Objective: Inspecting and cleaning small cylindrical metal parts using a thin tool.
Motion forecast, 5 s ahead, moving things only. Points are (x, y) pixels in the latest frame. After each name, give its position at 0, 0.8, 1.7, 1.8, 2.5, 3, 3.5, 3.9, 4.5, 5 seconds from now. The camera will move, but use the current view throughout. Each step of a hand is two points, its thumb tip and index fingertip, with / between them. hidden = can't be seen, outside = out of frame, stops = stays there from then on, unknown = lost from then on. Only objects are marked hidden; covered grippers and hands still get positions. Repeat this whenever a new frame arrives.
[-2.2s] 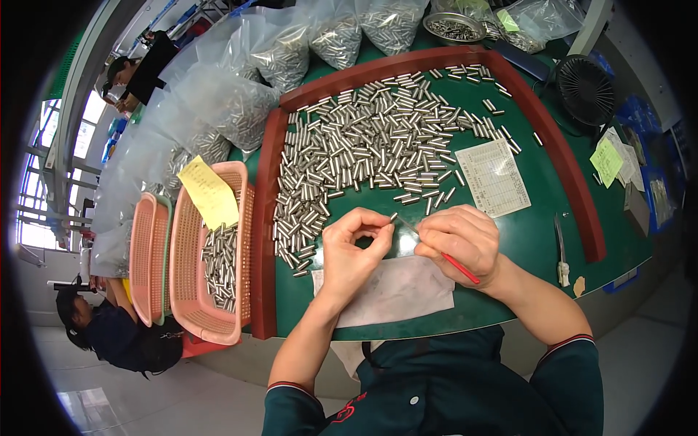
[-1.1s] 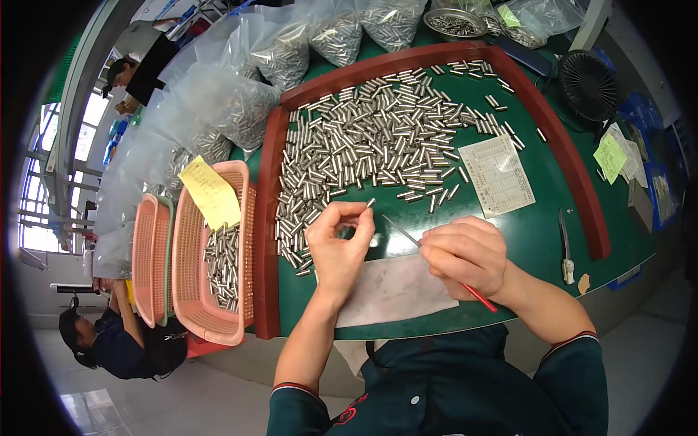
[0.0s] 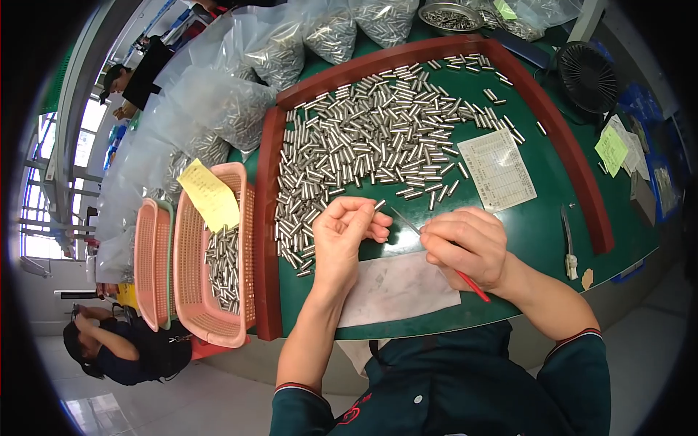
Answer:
red-handled needle file: (440, 254) (431, 258) (435, 251) (436, 252) (440, 254) (444, 243) (439, 244) (436, 243) (438, 248) (455, 248)
small metal cylinder: (378, 206) (383, 207) (386, 209) (385, 210) (392, 215) (360, 199) (376, 207) (380, 210) (386, 211) (369, 204)
left hand: (366, 206)/(370, 204) (373, 208)/(371, 207) (377, 211)/(377, 210) (377, 211)/(377, 210) (388, 220)/(386, 210) (351, 201)/(354, 195) (363, 206)/(368, 201) (368, 209)/(371, 204) (378, 213)/(379, 207) (351, 197)/(366, 202)
right hand: (421, 256)/(425, 241) (414, 265)/(416, 254) (415, 255)/(417, 242) (416, 254)/(418, 241) (417, 253)/(424, 238) (429, 242)/(428, 236) (423, 245)/(424, 235) (420, 244)/(420, 237) (416, 250)/(423, 242) (432, 242)/(438, 238)

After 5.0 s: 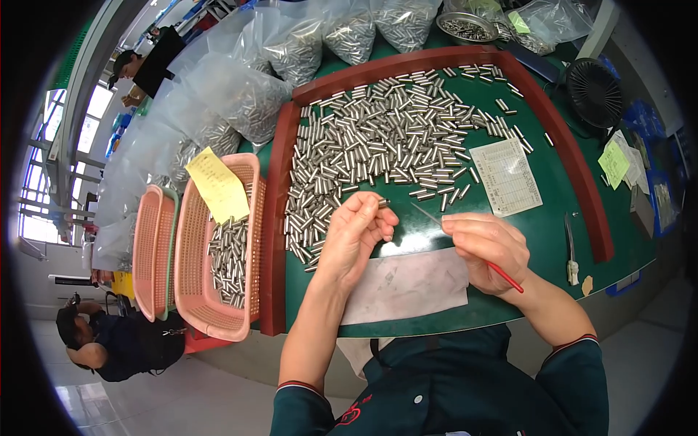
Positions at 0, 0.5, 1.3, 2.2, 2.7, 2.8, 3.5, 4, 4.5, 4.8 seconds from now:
red-handled needle file: (468, 247) (447, 253) (445, 259) (463, 250) (468, 248) (469, 247) (467, 238) (469, 239) (463, 239) (474, 225)
small metal cylinder: (382, 203) (390, 211) (390, 217) (390, 203) (395, 209) (400, 211) stops
left hand: (364, 195)/(378, 201) (374, 200)/(388, 217) (378, 202)/(386, 231) (384, 208)/(390, 206) (382, 208)/(391, 220) (388, 209)/(398, 221) (393, 212)/(401, 229) (387, 210)/(396, 230) (391, 212)/(401, 227) (393, 215)/(400, 229)
right hand: (445, 242)/(452, 237) (432, 257)/(433, 245) (431, 264)/(429, 255) (439, 248)/(447, 239) (446, 245)/(454, 237) (446, 244)/(454, 235) (445, 236)/(450, 229) (446, 237)/(451, 231) (443, 238)/(449, 231) (459, 219)/(458, 215)

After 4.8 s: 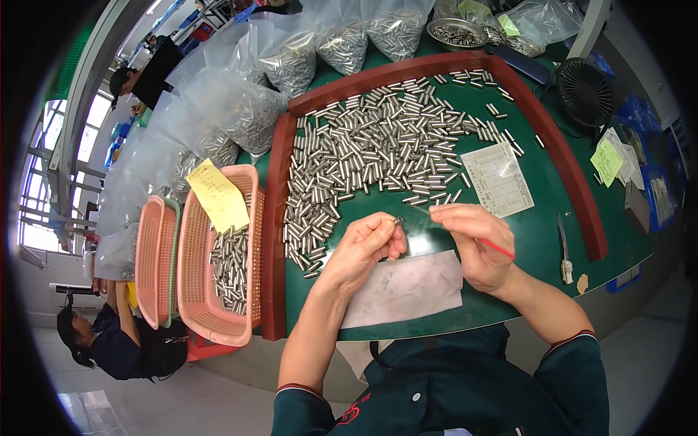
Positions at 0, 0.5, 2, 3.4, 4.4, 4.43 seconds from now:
red-handled needle file: (464, 229) (461, 225) (454, 245) (454, 259) (467, 243) (469, 243)
left hand: (388, 221)/(395, 235) (387, 220)/(397, 230) (386, 219)/(397, 227) (396, 235)/(400, 228) (394, 231)/(400, 229) (392, 227)/(401, 229)
right hand: (450, 224)/(448, 220) (446, 223)/(447, 218) (432, 245)/(439, 237) (435, 251)/(437, 250) (441, 238)/(447, 234) (443, 237)/(448, 233)

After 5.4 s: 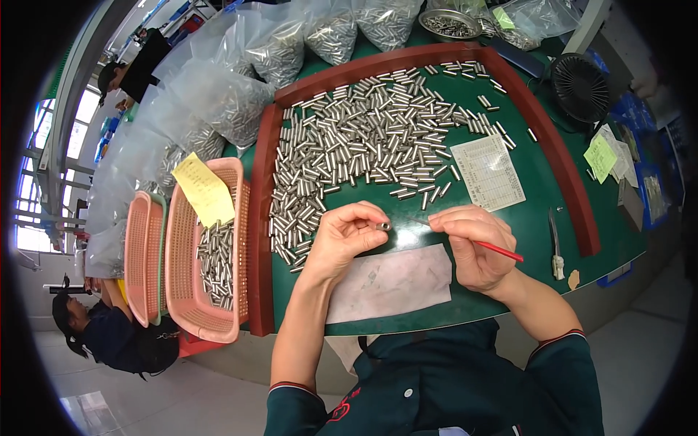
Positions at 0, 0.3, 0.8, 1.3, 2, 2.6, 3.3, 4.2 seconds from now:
red-handled needle file: (459, 243) (459, 244) (458, 244) (423, 232) (476, 227) (456, 231) (459, 216) (443, 212)
small metal cylinder: (383, 227) (383, 225) (387, 224) (361, 221) (322, 297) (290, 356) (295, 392) (291, 402)
left hand: (383, 239)/(378, 223) (382, 237)/(378, 220) (376, 230)/(380, 222) (347, 213)/(351, 215) (325, 306)/(311, 301) (279, 360)/(289, 357) (294, 400)/(292, 394) (293, 407)/(287, 407)

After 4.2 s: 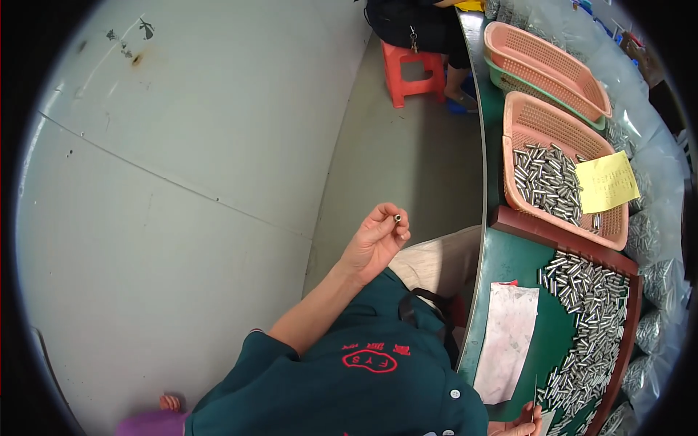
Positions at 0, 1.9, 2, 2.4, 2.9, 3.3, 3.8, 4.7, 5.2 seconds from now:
red-handled needle file: (534, 413) (528, 419) (526, 420) (517, 424) (516, 422) (522, 424) (499, 398) stops
small metal cylinder: (397, 218) (434, 204) (431, 206) (464, 265) (490, 277) (511, 286) (533, 296) (534, 291) (536, 285)
left hand: (388, 218)/(390, 211) (424, 203)/(429, 199) (424, 206)/(428, 201) (459, 263)/(468, 259) (496, 324)/(506, 318) (502, 320)/(510, 312) (537, 286)/(535, 292) (538, 276)/(536, 290) (541, 268)/(537, 286)

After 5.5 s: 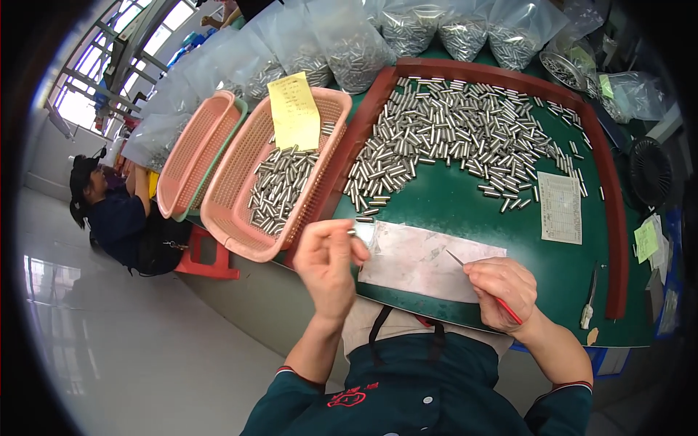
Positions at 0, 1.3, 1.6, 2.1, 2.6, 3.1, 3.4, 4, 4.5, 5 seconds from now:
red-handled needle file: (484, 287) (490, 278) (509, 266) (516, 238) (512, 246) (510, 242) (516, 235) (529, 224) (507, 238) (515, 250)
small metal cylinder: hidden hidden hidden (454, 175) (461, 188) (464, 194) (461, 195) (474, 199) (468, 190) (472, 204)
left hand: (334, 227)/(345, 224) (433, 167)/(431, 164) (464, 177)/(467, 168) (447, 171)/(456, 164) (457, 189)/(464, 178) (462, 195)/(468, 184) (460, 205)/(468, 196) (472, 209)/(475, 198) (461, 196)/(465, 185) (467, 209)/(471, 205)
right hand: (469, 279)/(471, 278) (476, 274)/(476, 269) (494, 260)/(494, 255) (499, 233)/(507, 226) (493, 239)/(502, 231) (492, 234)/(499, 227) (500, 230)/(505, 220) (517, 218)/(520, 217) (501, 234)/(499, 216) (493, 243)/(508, 229)

